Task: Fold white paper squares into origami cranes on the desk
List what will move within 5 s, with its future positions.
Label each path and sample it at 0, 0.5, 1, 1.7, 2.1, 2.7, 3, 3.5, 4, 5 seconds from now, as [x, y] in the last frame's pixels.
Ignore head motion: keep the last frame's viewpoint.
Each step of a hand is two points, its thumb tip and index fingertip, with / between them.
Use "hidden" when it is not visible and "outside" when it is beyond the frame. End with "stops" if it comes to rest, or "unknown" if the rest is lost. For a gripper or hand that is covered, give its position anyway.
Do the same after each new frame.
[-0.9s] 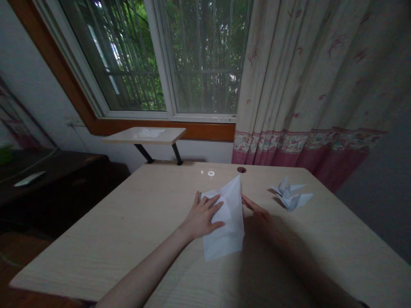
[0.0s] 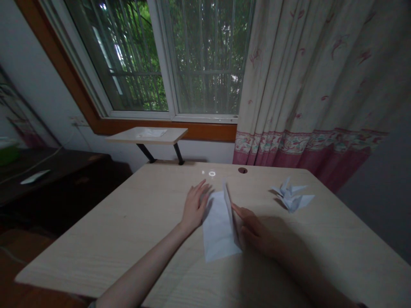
white paper square: [221, 224] [220, 226] [219, 227] [227, 223] [229, 216] [229, 217] [228, 215] [230, 215] [230, 211] [234, 216]
left hand: [207, 196]/[210, 187] [208, 199]/[214, 193] [218, 211]/[225, 203] [222, 218]/[225, 204] [223, 222]/[228, 206] [223, 235]/[227, 208] [225, 231]/[225, 215] [225, 229]/[226, 218] [221, 223]/[224, 221] [217, 215]/[222, 206]
right hand: [241, 230]/[233, 208] [233, 242]/[225, 217] [232, 239]/[223, 229] [238, 222]/[232, 217] [237, 223]/[236, 207] [237, 232]/[234, 210] [237, 234]/[234, 214] [241, 229]/[235, 218] [244, 226]/[234, 225] [255, 217]/[245, 210]

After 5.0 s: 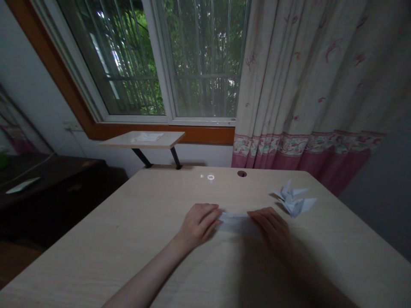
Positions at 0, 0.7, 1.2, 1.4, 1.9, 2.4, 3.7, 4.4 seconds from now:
white paper square: [234, 222] [233, 223] [233, 219] [233, 219] [234, 219] [234, 216] [232, 213] [231, 212]
left hand: [217, 222]/[221, 212] [214, 219]/[221, 217] [222, 229]/[223, 216] [225, 228]/[225, 214] [213, 223]/[229, 212] [210, 218]/[223, 207] [213, 215]/[211, 189] [215, 209]/[210, 189]
right hand: [256, 223]/[246, 216] [256, 222]/[247, 216] [251, 225]/[245, 221] [251, 225]/[244, 220] [259, 229]/[244, 218] [259, 218]/[252, 202] [255, 211]/[252, 193] [255, 207]/[251, 201]

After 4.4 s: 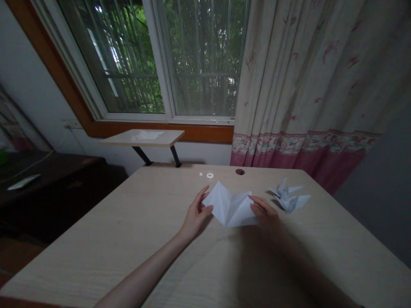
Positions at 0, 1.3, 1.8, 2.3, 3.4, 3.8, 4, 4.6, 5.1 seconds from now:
white paper square: [229, 208] [233, 203] [231, 206] [232, 218] [232, 225] [230, 218] stops
left hand: [213, 206]/[209, 187] [219, 212]/[226, 202] [213, 205]/[219, 205] [216, 206]/[220, 204] [220, 221]/[222, 202] [217, 215]/[224, 207] [217, 216]/[226, 209] [227, 233]/[228, 213] [224, 221]/[227, 213]

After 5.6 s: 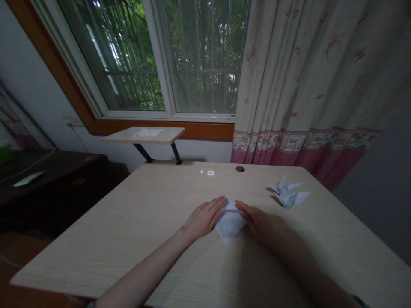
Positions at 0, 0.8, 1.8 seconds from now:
left hand: [222, 214]/[227, 200] [230, 235]/[229, 210] [227, 226]/[230, 206]

